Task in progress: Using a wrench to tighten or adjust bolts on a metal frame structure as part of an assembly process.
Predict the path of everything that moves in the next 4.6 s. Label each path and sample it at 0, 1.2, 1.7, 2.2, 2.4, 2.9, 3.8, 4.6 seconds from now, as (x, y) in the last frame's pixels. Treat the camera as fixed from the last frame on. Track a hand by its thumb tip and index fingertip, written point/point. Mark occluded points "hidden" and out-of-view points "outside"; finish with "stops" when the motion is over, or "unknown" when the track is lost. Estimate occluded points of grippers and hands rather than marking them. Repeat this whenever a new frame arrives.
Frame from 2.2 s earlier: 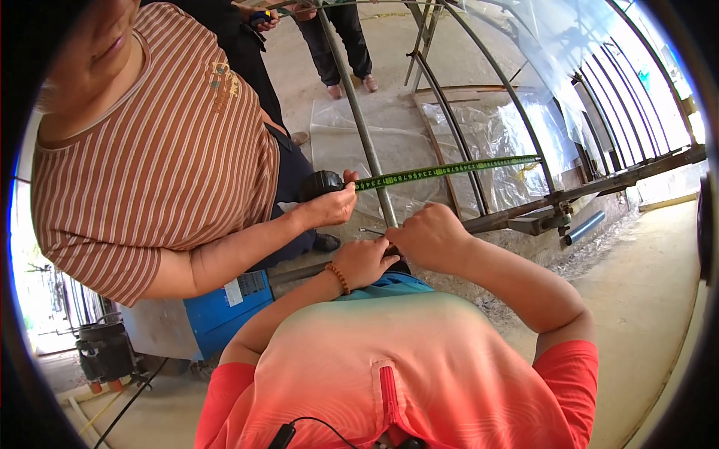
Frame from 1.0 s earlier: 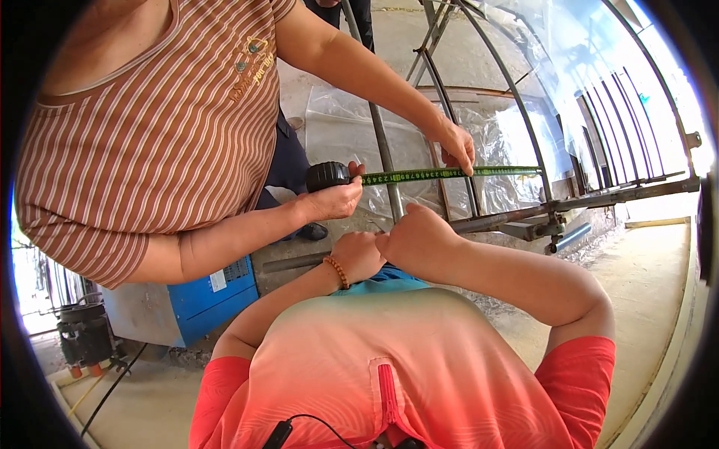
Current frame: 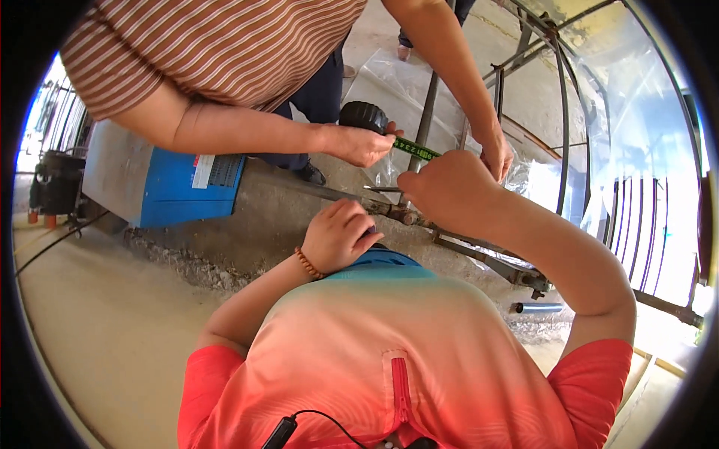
long silver wrench: (402, 190) (400, 183) (402, 190) (387, 182) (396, 188) (408, 184) (404, 181) (411, 173)
left hand: (374, 235)/(367, 221) (393, 208)/(406, 210) (395, 210)/(405, 216) (388, 204)/(396, 211) (385, 204)/(394, 211) (392, 209)/(401, 213) (399, 210)/(404, 216) (404, 202)/(410, 210)
right hand: (423, 202)/(423, 194) (424, 180)/(422, 175) (429, 183)/(424, 183) (420, 183)/(413, 182) (425, 180)/(419, 180) (433, 177)/(429, 176) (435, 181)/(418, 181) (437, 162)/(433, 163)

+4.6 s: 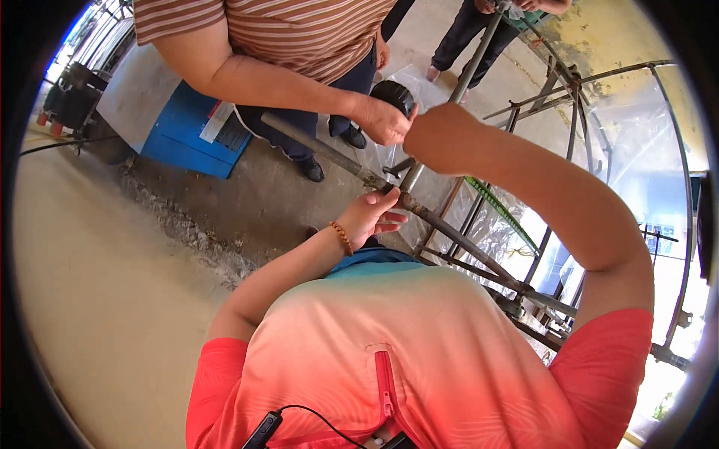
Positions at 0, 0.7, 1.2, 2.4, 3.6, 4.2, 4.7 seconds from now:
long silver wrench: (410, 162) (484, 211) (407, 212) (396, 260) (438, 157) (421, 119) (393, 112)
left hand: (396, 190)/(400, 202) (400, 192)/(405, 204) (400, 190)/(408, 208) (412, 202)/(374, 191) (416, 212)/(409, 195) (414, 211)/(406, 198) (397, 197)/(402, 203)
right hand: (437, 156)/(432, 158) (450, 225)/(463, 236) (414, 214)/(429, 206) (398, 239)/(386, 263) (463, 162)/(464, 156) (439, 122)/(442, 117) (419, 112)/(401, 107)

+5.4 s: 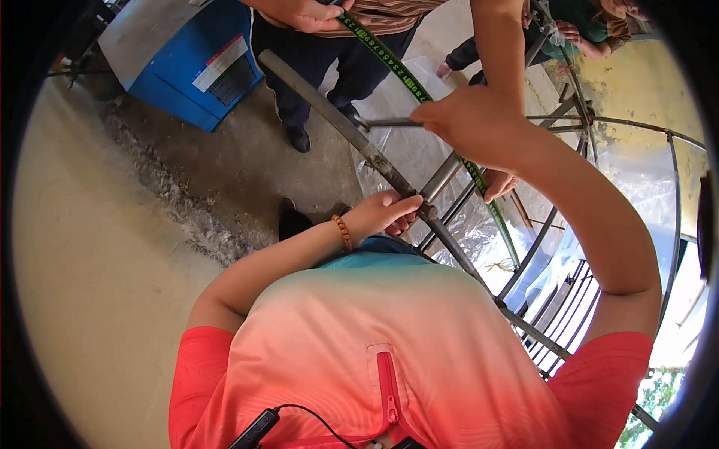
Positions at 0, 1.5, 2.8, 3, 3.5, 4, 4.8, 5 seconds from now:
long silver wrench: (416, 122) (436, 164) (450, 171) (391, 135) hidden hidden (459, 191) (450, 185)
left hand: (419, 199)/(415, 217) (398, 209)/(404, 190) (411, 217)/(411, 197) (395, 211)/(405, 192) (387, 201)/(398, 182) (386, 204)/(405, 186) (406, 220)/(414, 198) (408, 218)/(417, 197)
right hand: (444, 131)/(439, 131) (458, 168)/(455, 167) (470, 173)/(463, 167) (420, 161)/(416, 154) (432, 171)/(427, 168) (412, 168)/(412, 157) (483, 223)/(476, 207) (478, 203)/(470, 192)

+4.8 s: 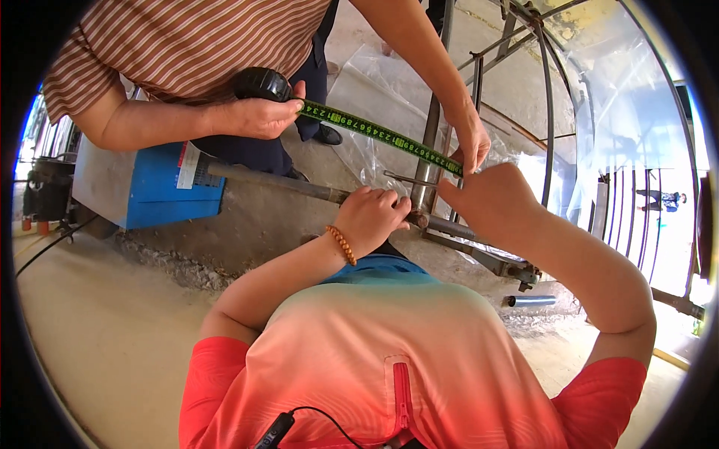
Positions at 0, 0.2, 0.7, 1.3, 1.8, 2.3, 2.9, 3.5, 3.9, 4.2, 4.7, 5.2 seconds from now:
long silver wrench: (434, 185) (422, 184) (392, 148) (420, 175) (470, 223) (414, 214) (458, 258) (397, 265) (415, 272) (470, 229) (473, 155) (403, 152)
left hand: (406, 226)/(404, 203) (407, 224)/(405, 201) (397, 240)/(390, 226) (402, 209)/(415, 215) (402, 204)/(412, 213) (401, 205)/(409, 214) (426, 203)/(394, 201) (428, 211)/(385, 200) (430, 214)/(387, 203) (430, 218)/(389, 204) (403, 220)/(394, 205) (408, 221)/(402, 205)
right hand: (470, 204)/(457, 191) (456, 188)/(445, 180) (427, 153)/(421, 151) (443, 175)/(433, 166) (454, 239)/(468, 245) (412, 221)/(430, 213) (455, 253)/(448, 272) (410, 251)/(392, 273) (421, 252)/(409, 279) (467, 239)/(476, 240) (497, 156)/(498, 155) (443, 157)/(417, 149)

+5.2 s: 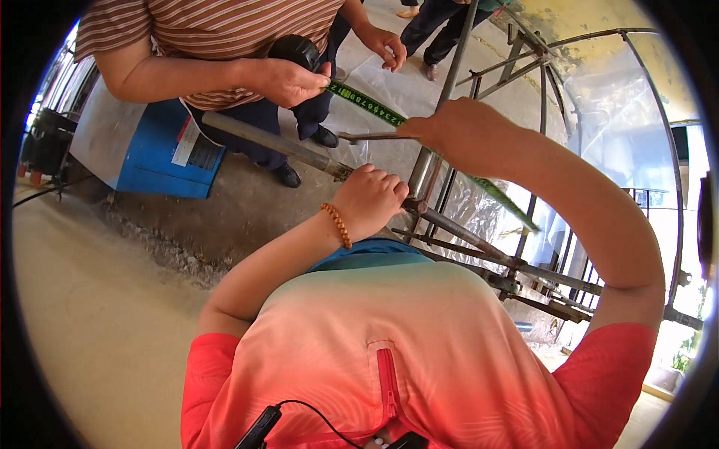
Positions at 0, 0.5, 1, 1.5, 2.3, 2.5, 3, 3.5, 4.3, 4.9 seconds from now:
long silver wrench: (404, 136) (428, 161) (422, 167) (411, 147) (429, 174) (437, 184) (441, 183) (429, 178) (438, 188) (460, 198)
left hand: (399, 211)/(395, 194) (408, 214)/(404, 195) (403, 216)/(396, 196) (399, 213)/(395, 193) (397, 210)/(395, 194) (398, 213)/(397, 194) (386, 231)/(383, 225) (410, 203)/(412, 221) (414, 207)/(417, 216) (408, 207)/(415, 217)
right hand: (442, 145)/(417, 136) (460, 155)/(448, 158) (447, 165)/(439, 164) (449, 162)/(443, 162) (462, 182)/(433, 170) (469, 204)/(448, 184) (476, 207)/(449, 184) (462, 187)/(435, 174) (468, 205)/(450, 187) (483, 222)/(478, 204)

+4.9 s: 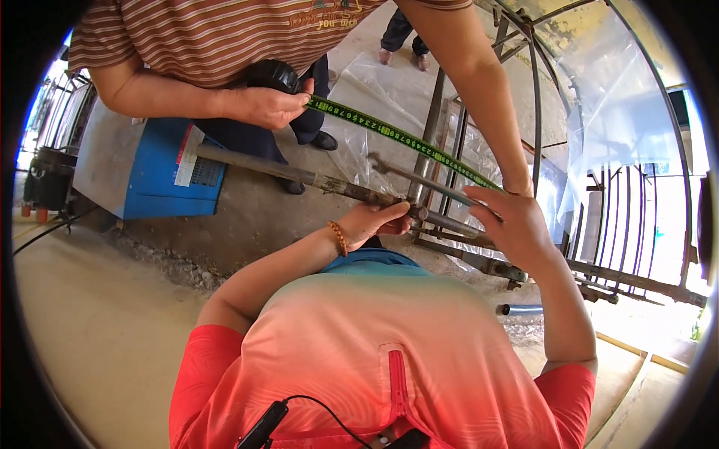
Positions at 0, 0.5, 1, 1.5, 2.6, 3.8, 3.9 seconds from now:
long silver wrench: (452, 193) (422, 206) (427, 211) (426, 206) (441, 242) (354, 204) (351, 211)
left hand: (403, 206)/(413, 214) (396, 201)/(402, 213) (414, 211)/(421, 217) (399, 205)/(396, 194) (428, 209)/(382, 200) (350, 183)/(348, 193) (357, 185)/(350, 195)
right hand: (478, 215)/(471, 197) (417, 219)/(422, 199) (428, 222)/(438, 210) (426, 219)/(436, 220) (435, 241)/(443, 256) (386, 213)/(354, 202) (378, 220)/(346, 208)

